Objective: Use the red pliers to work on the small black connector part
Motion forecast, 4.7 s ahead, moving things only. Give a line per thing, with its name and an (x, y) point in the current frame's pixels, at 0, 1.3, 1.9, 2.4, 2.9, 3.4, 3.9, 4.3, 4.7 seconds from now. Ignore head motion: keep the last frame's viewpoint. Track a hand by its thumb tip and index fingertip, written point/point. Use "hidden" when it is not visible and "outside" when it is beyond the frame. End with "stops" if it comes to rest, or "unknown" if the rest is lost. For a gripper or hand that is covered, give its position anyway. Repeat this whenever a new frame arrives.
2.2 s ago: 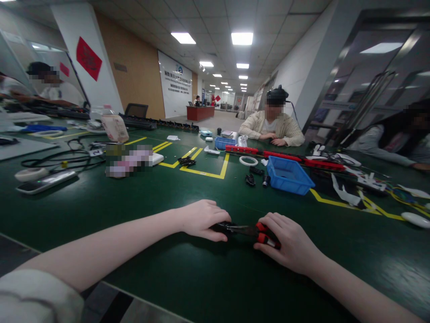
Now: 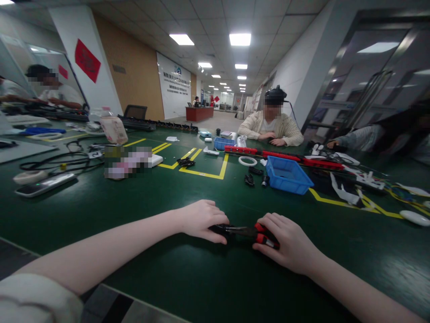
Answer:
small black connector part: (220, 230) (222, 229) (221, 229) (220, 226) (220, 228) (220, 225) (224, 220) stops
left hand: (225, 246)/(226, 229) (225, 245)/(229, 225) (225, 245)/(226, 226) (226, 242)/(230, 219) (222, 238)/(237, 222) (223, 239)/(238, 216) (222, 227)/(238, 212) (222, 217)/(233, 211) (229, 240)/(236, 215)
right hand: (255, 245)/(256, 230) (255, 244)/(256, 229) (255, 244)/(256, 228) (256, 243)/(257, 228) (255, 244)/(256, 230) (256, 241)/(257, 224) (259, 238)/(259, 220) stops

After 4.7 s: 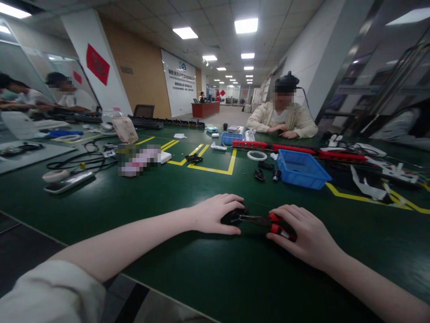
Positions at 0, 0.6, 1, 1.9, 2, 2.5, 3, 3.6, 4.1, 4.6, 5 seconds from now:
red and black long-nose pliers: (272, 223) (272, 224) (270, 228) (269, 230) stops
small black connector part: (232, 216) (230, 221) (231, 221) (236, 222) stops
left hand: (239, 235)/(246, 211) (232, 250)/(246, 209) (239, 245)/(241, 210) (246, 246)/(244, 208) (246, 246)/(243, 208) (244, 251)/(246, 211) (239, 247)/(243, 211) (237, 249)/(244, 213) (235, 249)/(242, 216) (235, 250)/(242, 216) (242, 250)/(242, 214)
right hand: (270, 233)/(269, 215) (269, 235)/(269, 217) (269, 240)/(267, 220) (266, 241)/(265, 222) (267, 242)/(266, 222) (266, 243)/(266, 224) (268, 243)/(268, 226) (267, 245)/(268, 231) stops

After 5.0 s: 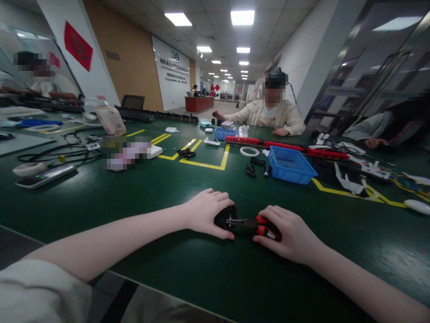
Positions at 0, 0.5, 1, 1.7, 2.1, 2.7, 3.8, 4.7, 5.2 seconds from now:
red and black long-nose pliers: (259, 225) (261, 224) (263, 224) (263, 227) (262, 226) (262, 224) (263, 224) (266, 220) (267, 220)
left hand: (232, 242)/(234, 208) (235, 242)/(236, 211) (236, 244)/(237, 211) (234, 250)/(238, 212) (234, 244)/(240, 205) (234, 245)/(235, 210) (236, 244)/(230, 212) (233, 238)/(238, 197) (233, 240)/(233, 206)
right hand: (255, 237)/(258, 223) (266, 231)/(259, 219) (265, 227)/(260, 217) (267, 228)/(260, 219) (266, 231)/(259, 221) (265, 230)/(260, 221) (265, 229)/(260, 220) (268, 224)/(264, 215) (267, 226)/(264, 218)

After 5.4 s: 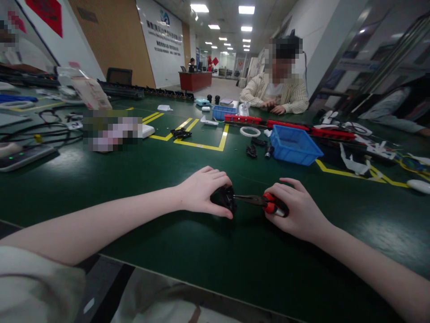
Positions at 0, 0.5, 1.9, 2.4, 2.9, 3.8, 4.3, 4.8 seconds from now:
red and black long-nose pliers: (268, 203) (266, 201) hidden (277, 190) (273, 187) (254, 179) (254, 179) (251, 181)
small black connector part: (224, 198) (224, 195) (221, 202) (223, 195) (223, 186) (220, 180) (223, 185) (222, 187)
left hand: (233, 220)/(229, 191) (232, 216)/(230, 185) (225, 221)/(221, 197) (231, 210)/(222, 189) (234, 201)/(224, 182) (231, 191)/(218, 179) (231, 196)/(223, 183) (231, 200)/(224, 185)

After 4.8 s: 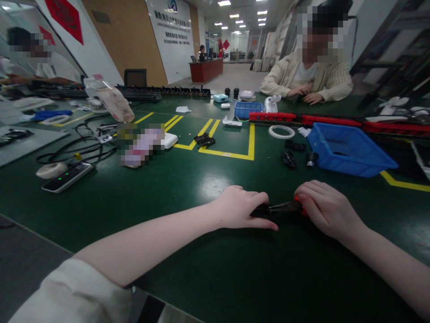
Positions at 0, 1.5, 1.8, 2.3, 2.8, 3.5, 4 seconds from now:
small black connector part: (262, 212) (265, 214) (270, 216) (268, 215) (267, 212) (263, 208) (258, 205)
left hand: (278, 232)/(263, 207) (282, 233)/(267, 206) (282, 232)/(278, 206) (281, 233)/(277, 208) (277, 226)/(272, 207) (274, 225)/(268, 207) (272, 217)/(270, 204)
right hand: (299, 197)/(296, 204) (300, 200)/(296, 205) (301, 199)/(296, 203) (298, 200)/(297, 207) (294, 199)/(292, 200) (318, 220)/(313, 186) (319, 233)/(317, 199)

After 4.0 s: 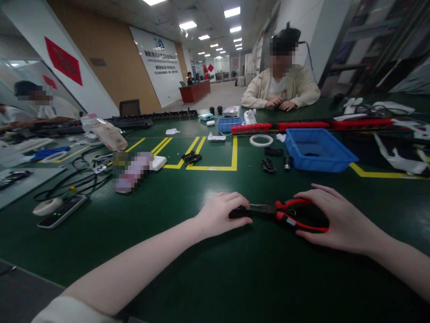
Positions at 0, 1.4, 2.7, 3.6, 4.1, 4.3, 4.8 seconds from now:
red and black long-nose pliers: (283, 213) (297, 198) (299, 208) (297, 207) (297, 207) (299, 208) (299, 204)
small black connector part: (239, 213) (256, 186) (248, 194) stops
left hand: (251, 223)/(249, 211) (254, 189)/(256, 190) (258, 203)/(252, 193) stops
right hand: (298, 232)/(292, 200) (307, 215)/(309, 187) (311, 224)/(308, 196) (310, 225)/(308, 199) (311, 228)/(308, 200) (313, 230)/(312, 199) (311, 225)/(313, 194)

